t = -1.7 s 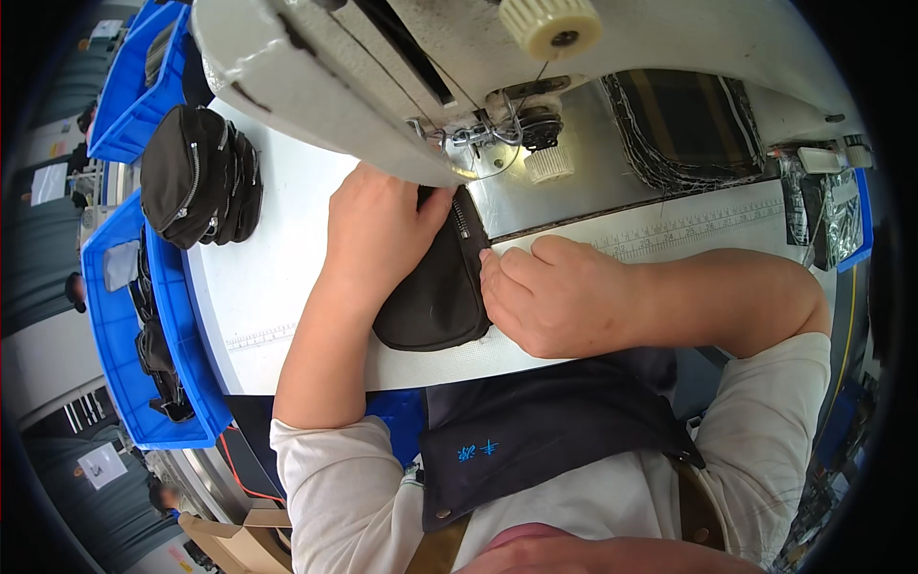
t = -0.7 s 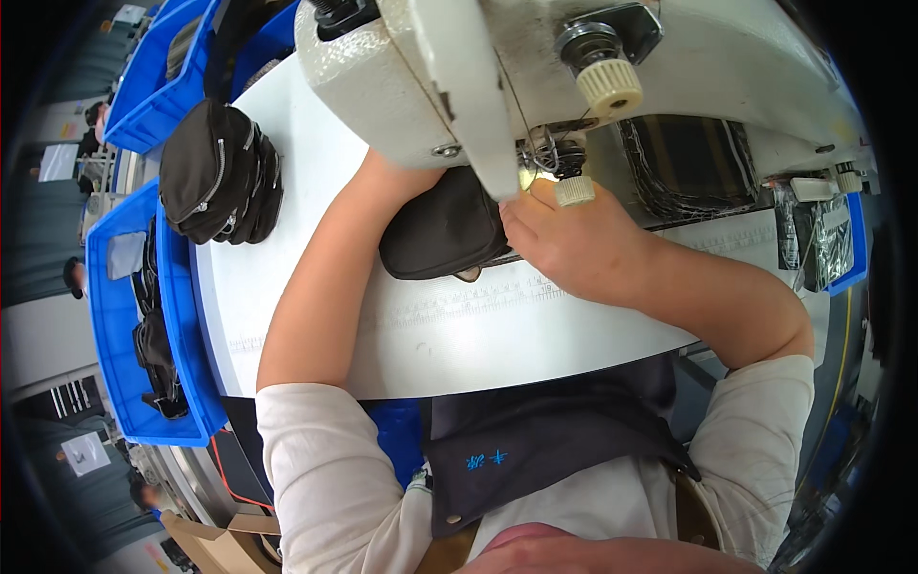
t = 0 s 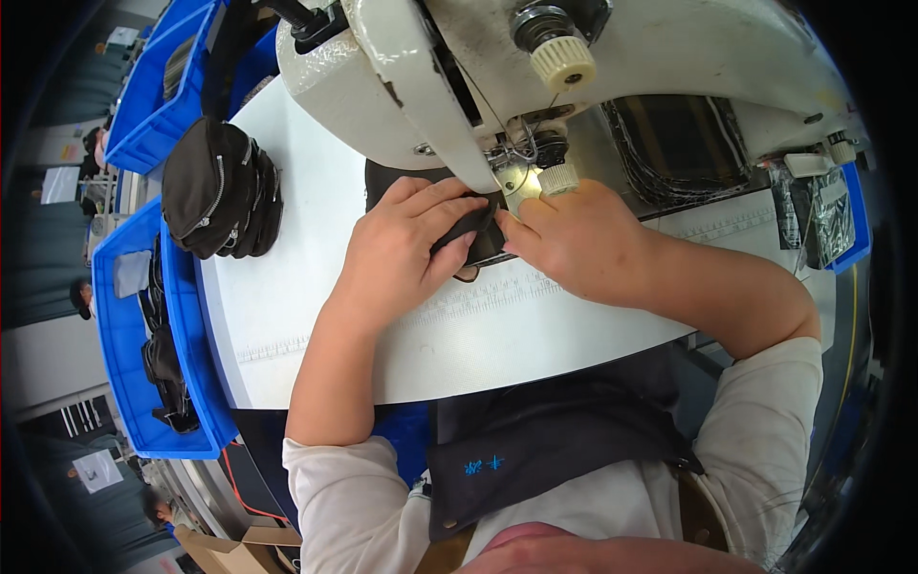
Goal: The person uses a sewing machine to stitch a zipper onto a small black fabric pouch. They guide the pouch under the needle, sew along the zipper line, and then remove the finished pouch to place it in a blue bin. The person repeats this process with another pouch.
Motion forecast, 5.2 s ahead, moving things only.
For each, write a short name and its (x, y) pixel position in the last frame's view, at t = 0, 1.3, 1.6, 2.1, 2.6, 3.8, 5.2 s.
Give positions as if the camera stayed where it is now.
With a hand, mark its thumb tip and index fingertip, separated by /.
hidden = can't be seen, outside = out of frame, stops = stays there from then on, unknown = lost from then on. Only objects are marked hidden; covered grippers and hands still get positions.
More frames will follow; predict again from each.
black zippered fabric pouch: (456, 222) (428, 197) (426, 194) (426, 183) (425, 182) (416, 185) (395, 196)
left hand: (460, 239)/(473, 202) (479, 210)/(479, 188) (481, 210)/(478, 189) (472, 199)/(472, 174) (467, 194)/(473, 177) (466, 219)/(456, 195) (460, 214)/(480, 190)
right hand: (538, 247)/(528, 231) (516, 259)/(499, 227) (515, 259)/(498, 224) (507, 248)/(511, 219) (504, 246)/(507, 216) (504, 229)/(506, 204) (522, 232)/(500, 215)

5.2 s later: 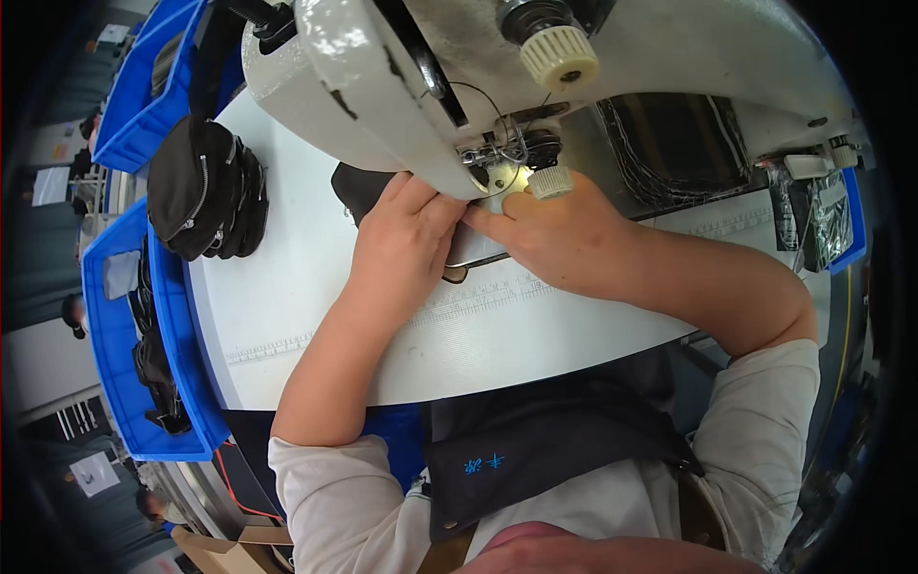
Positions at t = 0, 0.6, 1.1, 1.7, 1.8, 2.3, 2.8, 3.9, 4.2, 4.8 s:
black zippered fabric pouch: (382, 194) (385, 195) (380, 190) (385, 185) (383, 183) (376, 182) (379, 188) (441, 225) stops
left hand: (449, 212)/(470, 188) (439, 209)/(461, 190) (447, 217)/(465, 198) (444, 221)/(466, 192) (440, 222)/(465, 192) (451, 219)/(473, 181) (458, 219)/(469, 185) (445, 183)/(442, 171) (444, 176)/(433, 172) (434, 201)/(466, 175)
right hand: (514, 231)/(490, 213) (515, 235)/(479, 216) (524, 222)/(491, 196) (525, 214)/(510, 203) (518, 214)/(516, 210) (521, 202)/(506, 189) (518, 224)/(495, 209) (524, 237)/(503, 216) stops

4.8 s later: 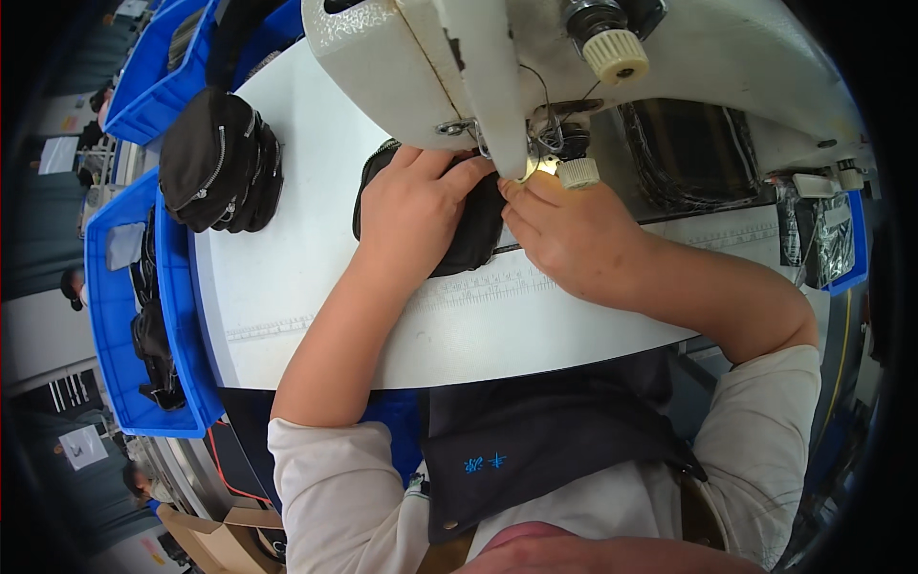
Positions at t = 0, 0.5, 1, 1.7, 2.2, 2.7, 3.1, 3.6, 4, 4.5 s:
black zippered fabric pouch: (456, 215) (459, 223) (443, 205) (431, 200) (432, 203) (424, 182) (428, 187) (432, 170) stops
left hand: (452, 189)/(485, 165) (461, 203)/(488, 169) (474, 213)/(489, 175) (465, 224)/(490, 189) (471, 227)/(498, 192) (466, 222)/(497, 177) (474, 214)/(483, 180) (476, 189)/(485, 151) (471, 192)/(486, 152) (476, 184)/(478, 163)
right hand: (535, 234)/(520, 213) (539, 236)/(533, 222) (543, 220)/(532, 206) (526, 259)/(512, 227) (532, 276)/(515, 237) (529, 255)/(515, 224) (528, 264)/(523, 238) (515, 183)/(517, 168) (517, 181)/(520, 172) (506, 188)/(509, 185)

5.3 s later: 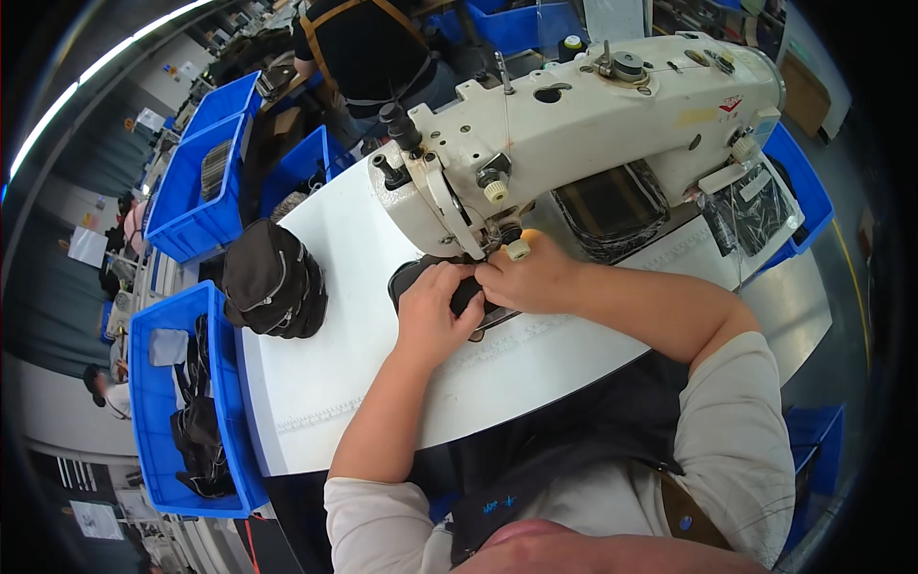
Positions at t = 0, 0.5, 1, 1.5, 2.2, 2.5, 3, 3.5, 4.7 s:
black zippered fabric pouch: (442, 284) (439, 283) (436, 286) (438, 291) (434, 286) (433, 283) (425, 282) (424, 278) (437, 280)
left hand: (473, 295)/(471, 275) (470, 294)/(475, 279) (472, 305)/(483, 288) (474, 304)/(488, 283) (471, 290)/(475, 274) (474, 289)/(477, 273) (471, 278)/(476, 263) (468, 278)/(476, 265) (467, 290)/(465, 260)
right hand: (490, 284)/(494, 276) (502, 291)/(503, 288) (526, 323)/(502, 313) (522, 323)/(518, 316) (518, 317)/(489, 301) (518, 317)/(490, 299) (519, 308)/(491, 291) (515, 306)/(486, 291) (506, 302)/(494, 289)

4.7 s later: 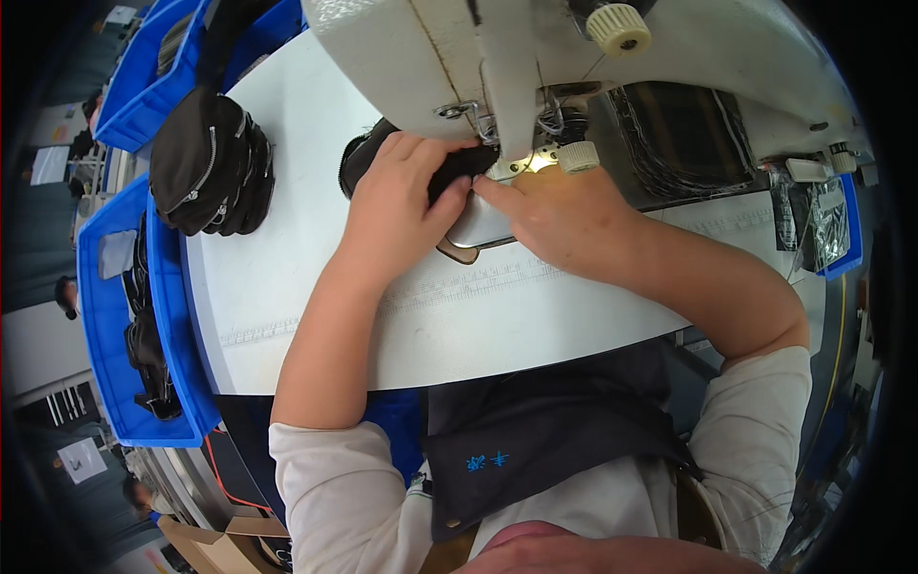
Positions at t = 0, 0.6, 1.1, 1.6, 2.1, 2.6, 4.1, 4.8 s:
black zippered fabric pouch: (423, 166) (422, 185) (417, 196) (422, 202) (420, 204) (419, 201) (452, 229) (462, 228)
left hand: (465, 185)/(468, 145) (474, 227)/(474, 176) (454, 207)/(463, 182) (464, 201)/(481, 184) (469, 198)/(481, 178) (467, 191)/(482, 171) (457, 174)/(478, 153) (457, 190)/(485, 154)
right hand: (514, 211)/(500, 191) (519, 215)/(496, 197) (518, 222)/(492, 208) (517, 234)/(488, 219) (522, 240)/(512, 221) (525, 238)/(508, 219) (532, 233)/(517, 213) (534, 232)/(527, 221)

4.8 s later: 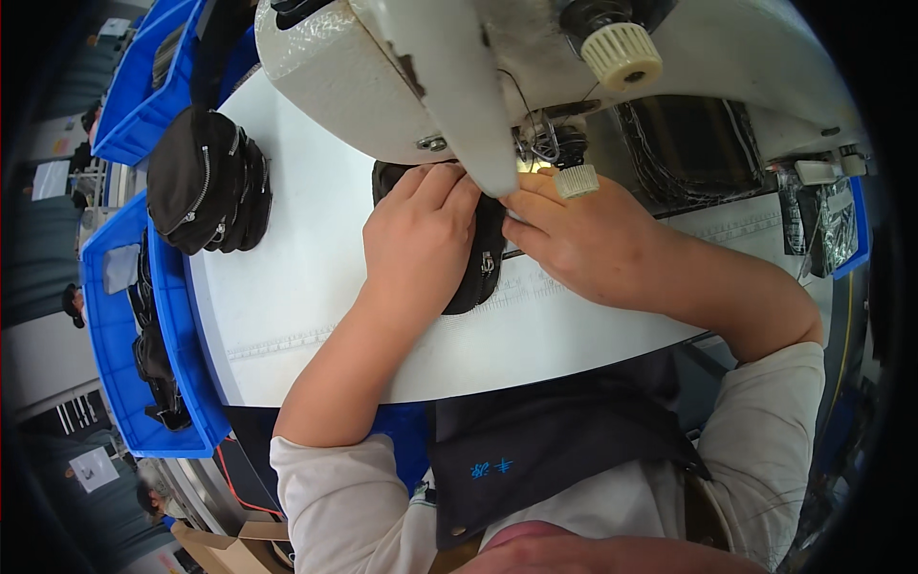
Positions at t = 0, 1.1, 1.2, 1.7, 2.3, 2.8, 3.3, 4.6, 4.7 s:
black zippered fabric pouch: (462, 241) (437, 218) (438, 218) (441, 219) (441, 210) (433, 196) (437, 185) (429, 190) (428, 190)
left hand: (456, 201)/(483, 164) (454, 256)/(483, 202) (454, 254)/(486, 204) (466, 257)/(494, 221) (480, 259)/(502, 222) (471, 229)/(489, 188) (465, 199)/(470, 161) (481, 206)/(490, 192) (480, 210)/(493, 196)
right hand: (536, 242)/(529, 231) (522, 282)/(510, 263) (523, 282)/(512, 264) (531, 292)/(533, 268) (536, 292)/(536, 266) (534, 273)/(517, 240) (530, 249)/(514, 223) (530, 263)/(512, 239) (528, 262)/(517, 240)

